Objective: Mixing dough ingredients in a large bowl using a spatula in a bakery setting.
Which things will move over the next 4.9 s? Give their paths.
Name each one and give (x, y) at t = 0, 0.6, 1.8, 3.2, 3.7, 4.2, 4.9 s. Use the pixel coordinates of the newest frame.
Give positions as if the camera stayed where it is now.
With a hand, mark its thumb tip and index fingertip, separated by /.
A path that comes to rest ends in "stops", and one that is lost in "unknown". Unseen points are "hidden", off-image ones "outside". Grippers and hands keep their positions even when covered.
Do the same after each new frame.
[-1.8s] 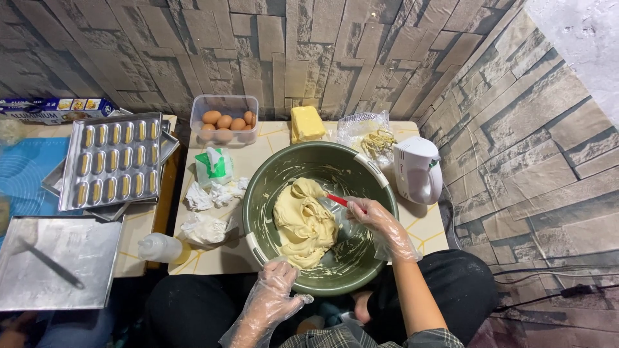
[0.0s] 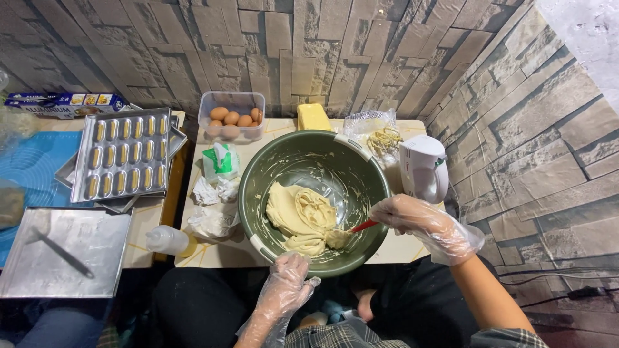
red spatula: (359, 228) (344, 227) (298, 204) (321, 212) (344, 193) (307, 205) (351, 208)
right hand: (376, 216)/(385, 226) (351, 212)/(355, 218) (312, 208)/(304, 202) (344, 220)/(338, 224) (390, 210)/(358, 206) (322, 214)/(330, 202) (386, 215)/(358, 215)

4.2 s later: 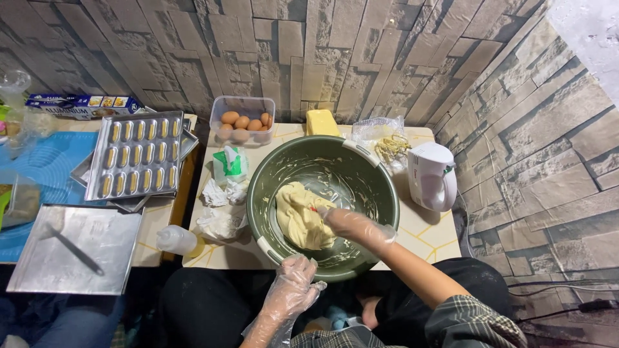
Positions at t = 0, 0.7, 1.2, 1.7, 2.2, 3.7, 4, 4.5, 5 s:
red spatula: (314, 208) (359, 212) (323, 218) (326, 237) (367, 240) (305, 210) (311, 208) (343, 202) (300, 216)
right hand: (329, 217)/(337, 205) (393, 220)/(366, 219) (362, 247)/(330, 225) (349, 247)/(337, 236) (387, 228)/(395, 232) (319, 209)/(328, 213) (325, 209)/(326, 213) (354, 209)/(355, 207) (341, 218)/(323, 223)

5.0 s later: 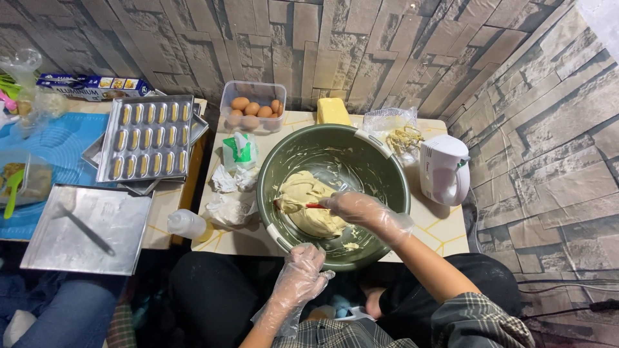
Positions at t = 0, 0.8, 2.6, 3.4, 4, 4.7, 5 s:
red spatula: (310, 206) (317, 191) (346, 234) (351, 198) (372, 220) (374, 213) (371, 229)
left hand: (329, 275)/(321, 264) (328, 276)/(324, 262) (318, 278)/(323, 262) stops
right hand: (352, 210)/(333, 214) (335, 197)/(319, 189) (375, 226)/(350, 235) (380, 203)/(364, 200) (387, 218)/(385, 220) (406, 210)/(416, 213) (398, 224)/(407, 227)

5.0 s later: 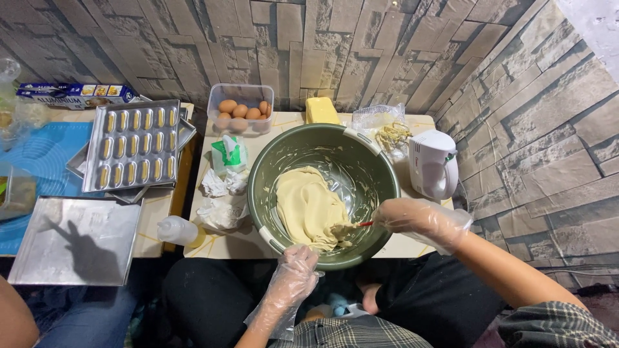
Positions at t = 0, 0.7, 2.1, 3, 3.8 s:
large green mixing bowl: (324, 196) (327, 204) (318, 211) (318, 212) (325, 206)
red spatula: (363, 225) (373, 187) (328, 184) (356, 235) (366, 205)
pale yellow dough: (309, 207) (311, 211) (299, 214) (301, 215) (307, 212)
left hand: (310, 277)/(316, 261) (292, 253)/(286, 255) (259, 226)/(252, 210) (278, 251)/(269, 244) (283, 246)/(260, 233)
right hand: (389, 219)/(397, 221) (389, 196)/(380, 186) (372, 207)/(343, 201) (387, 229)/(389, 230) (371, 213)/(388, 217)

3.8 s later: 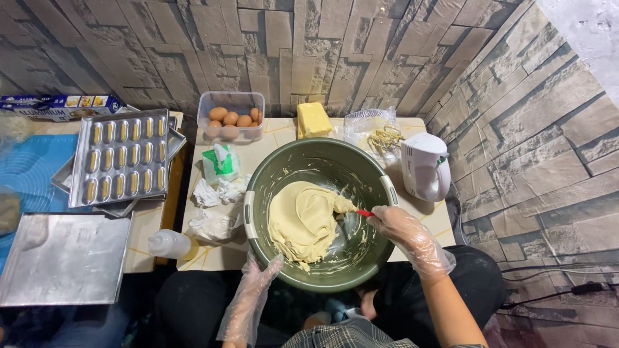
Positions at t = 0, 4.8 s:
red spatula: (362, 212) (315, 229)
pale yellow dough: (303, 220) (303, 202)
left hand: (279, 257)/(255, 244) (276, 270)/(272, 267)
right hand: (367, 220)/(384, 223) (345, 236)/(319, 230)

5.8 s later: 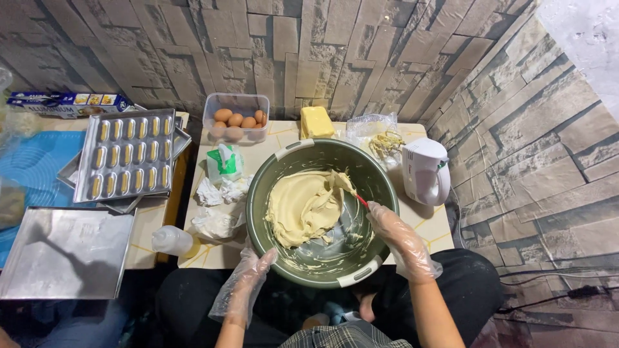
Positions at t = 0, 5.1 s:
red spatula: (360, 199) (344, 192)
left hand: (274, 250)/(254, 247) (248, 267)/(262, 252)
right hand: (393, 228)/(366, 216) (376, 210)/(358, 206)

